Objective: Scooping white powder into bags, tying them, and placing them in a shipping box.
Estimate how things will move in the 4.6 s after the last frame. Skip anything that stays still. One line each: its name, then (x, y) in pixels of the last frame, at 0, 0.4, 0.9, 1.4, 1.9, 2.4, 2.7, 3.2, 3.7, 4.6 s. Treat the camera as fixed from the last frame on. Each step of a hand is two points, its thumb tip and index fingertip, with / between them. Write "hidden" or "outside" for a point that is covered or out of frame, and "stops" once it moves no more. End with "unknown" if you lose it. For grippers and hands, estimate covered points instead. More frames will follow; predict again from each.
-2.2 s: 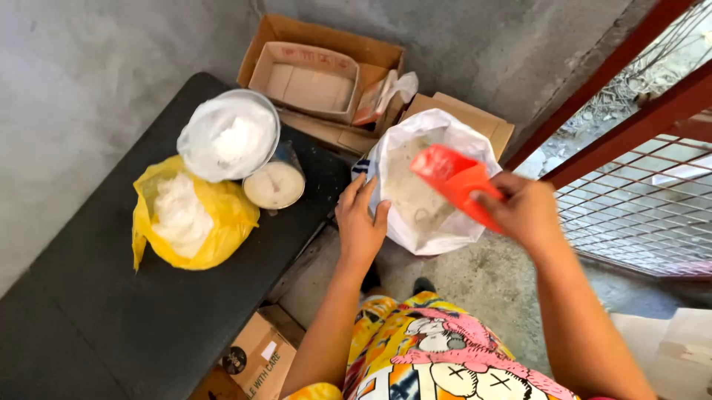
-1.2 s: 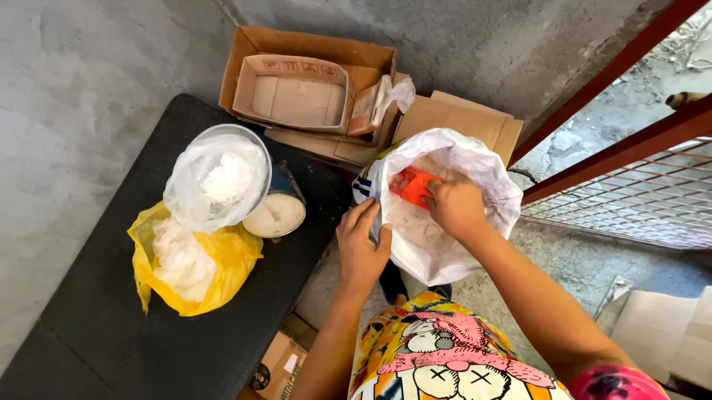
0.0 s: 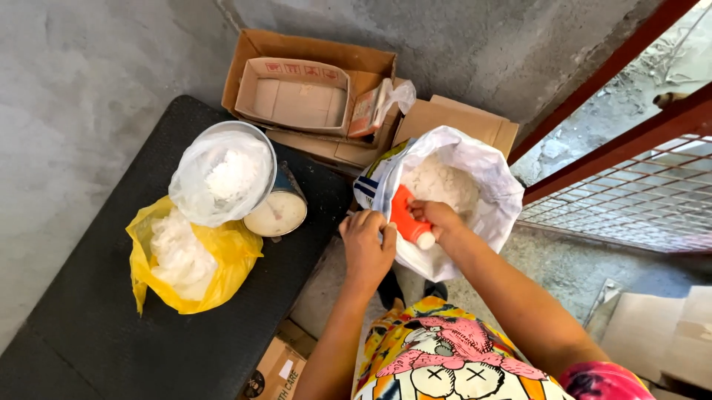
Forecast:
red plastic scoop: (408, 219) (440, 226) (466, 214) (445, 205) (444, 189) (449, 204) (458, 221) (404, 236) (239, 207) (292, 206)
left hand: (392, 225)/(383, 229) (390, 223)/(383, 228) (391, 222)/(382, 228) (391, 222)/(382, 229) (395, 220)/(386, 227) (399, 222)/(387, 221) (400, 233)/(390, 229) (341, 252)/(329, 245) (217, 245)/(184, 225) (242, 252)/(209, 231)
right hand: (410, 203)/(413, 207) (448, 221)/(457, 218) (479, 217)/(486, 207) (453, 214)/(465, 208) (451, 204)/(463, 198) (464, 219)/(476, 213) (476, 236)/(486, 227) (432, 250)/(443, 236) (254, 215)/(265, 203) (310, 216)/(324, 204)

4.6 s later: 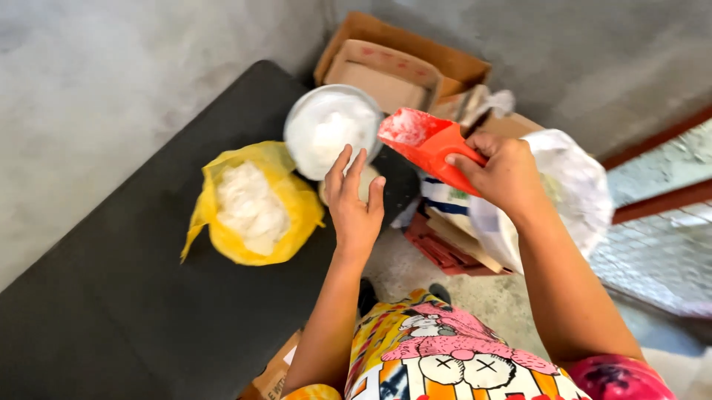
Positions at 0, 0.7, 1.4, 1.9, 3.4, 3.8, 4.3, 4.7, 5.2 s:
red plastic scoop: (434, 148) (586, 184) (498, 184) (499, 177) (393, 162) (350, 138) (321, 127) (332, 124) (393, 133)
left hand: (380, 180)/(362, 151) (489, 193)/(478, 169) (483, 204)/(474, 174) (487, 206)/(477, 177) (308, 194)/(289, 170) (318, 190)/(305, 158) (312, 177)/(294, 154) (311, 179)/(291, 152) (337, 165)/(323, 137)
right hand: (453, 159)/(465, 152) (614, 197)/(620, 198) (506, 195)/(516, 192) (507, 190)/(518, 187) (415, 175)/(430, 163) (369, 148)/(377, 134) (332, 139)/(338, 140) (349, 130)/(353, 130) (411, 148)/(424, 141)

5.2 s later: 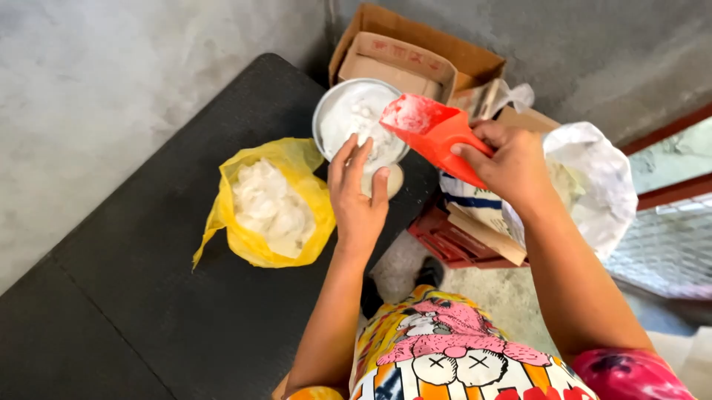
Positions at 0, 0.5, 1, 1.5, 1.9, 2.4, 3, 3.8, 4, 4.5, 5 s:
red plastic scoop: (436, 136) (629, 155) (573, 199) (537, 188) (525, 178) (535, 188) (607, 213) (424, 174) (386, 147) (369, 125) (493, 144)
left hand: (382, 170)/(369, 141) (507, 171)/(503, 144) (527, 207)/(515, 177) (524, 203)/(512, 176) (528, 199)/(518, 174) (527, 201)/(517, 175) (539, 217)/(530, 188) (361, 202)/(336, 172) (353, 195)/(327, 165) (343, 191)/(317, 163) (476, 194)/(467, 163)
right hand: (457, 151)/(470, 144) (660, 172)/(672, 176) (581, 214)/(596, 211) (543, 200)/(555, 195) (535, 193)/(542, 187) (549, 202)/(560, 199) (640, 233)/(644, 224) (445, 184)/(451, 161) (403, 157)/(415, 148) (388, 135)/(396, 129) (517, 159)/(534, 147)

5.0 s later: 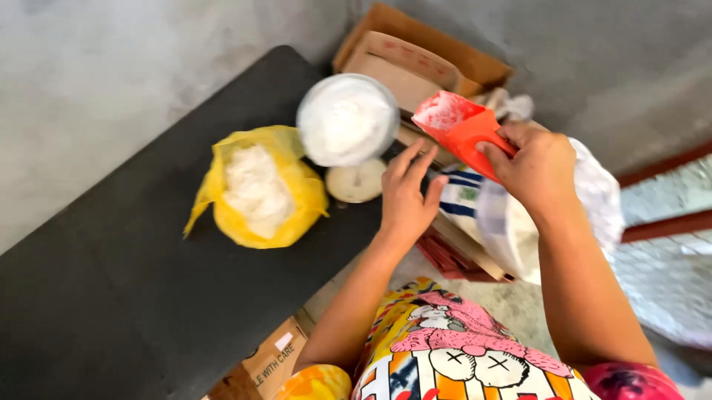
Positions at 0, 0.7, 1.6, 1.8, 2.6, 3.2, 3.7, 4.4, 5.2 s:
red plastic scoop: (462, 132) (541, 194) (503, 168) (493, 161) (506, 174) (537, 202) (419, 175) (342, 122) (435, 156)
left hand: (443, 180)/(434, 149) (481, 185)/(474, 161) (474, 181)/(475, 154) (472, 182)/(474, 155) (479, 181)/(480, 155) (469, 195)/(467, 170) (343, 189)/(332, 166) (321, 177)/(303, 151) (397, 206)/(385, 177)
right hand: (483, 146)/(500, 135) (561, 206)/(572, 200) (509, 182)/(519, 178) (496, 175)/(506, 172) (519, 192)/(527, 187) (564, 223)/(572, 217) (444, 190)/(458, 185) (360, 133)/(363, 132) (456, 172)/(471, 172)

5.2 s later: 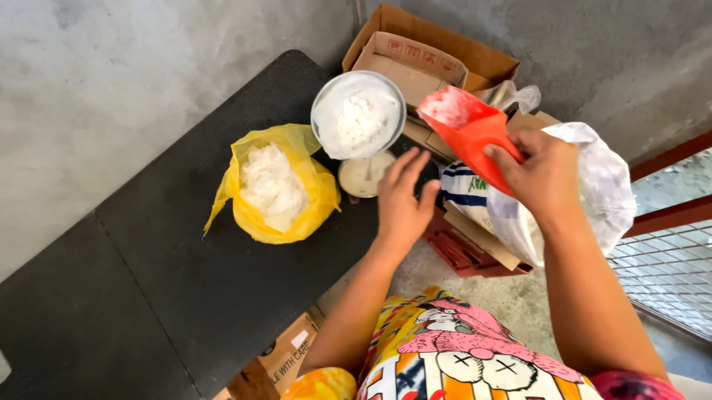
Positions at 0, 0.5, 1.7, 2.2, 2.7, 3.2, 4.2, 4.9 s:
red plastic scoop: (473, 136) (549, 176) (497, 189) (489, 180) (494, 182) (536, 180) (383, 119) (523, 180)
left hand: (435, 183)/(425, 154) (504, 194)/(494, 169) (510, 187)/(501, 159) (511, 185)/(504, 161) (521, 191)/(513, 166) (521, 191)/(513, 166) (344, 161)/(327, 138) (483, 205)/(480, 186)
right hand: (493, 150)/(508, 150) (621, 187)/(631, 188) (536, 177)/(546, 173) (526, 167)/(535, 163) (537, 175)/(546, 170) (615, 199)/(625, 192) (395, 126)/(399, 121) (546, 199)/(558, 197)

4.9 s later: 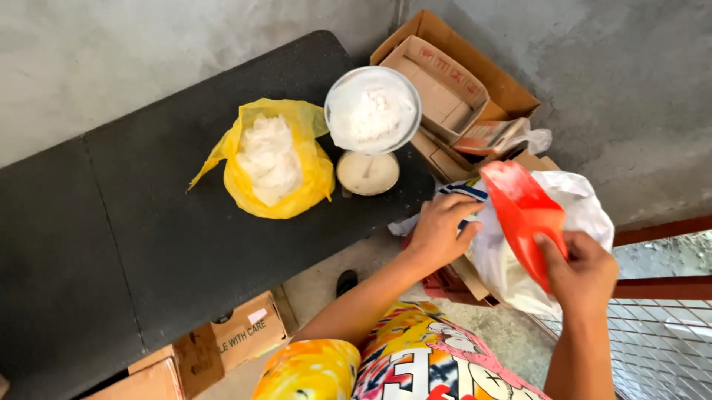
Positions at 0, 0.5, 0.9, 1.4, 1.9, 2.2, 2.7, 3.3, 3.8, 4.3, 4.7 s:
red plastic scoop: (525, 219) (516, 255) (525, 269) stops
clear plastic bag of white powder: (372, 110) (372, 110) (372, 110) (370, 116) (364, 63) (360, 84) (363, 124) (359, 96) (362, 103) (358, 75) (365, 96)
left hand: (478, 228)/(481, 209) (487, 241)/(485, 221) (383, 185)/(369, 158) (350, 125)/(346, 100) (304, 52)/(318, 30) (306, 67)/(307, 39) (344, 113)/(319, 89) (307, 19)/outside (329, 136)/(322, 112) (362, 14)/outside (371, 80)/(366, 81)
right hand: (539, 238)/(551, 240) (561, 274)/(574, 266) (486, 227)/(493, 212) (393, 117)/(406, 86) (419, 4)/(424, 1) (412, 30)/(416, 32) (385, 119)/(395, 101) (398, 35)/(393, 9) (410, 34)/(408, 6) (355, 35)/(344, 18) (361, 16)/(353, 4)

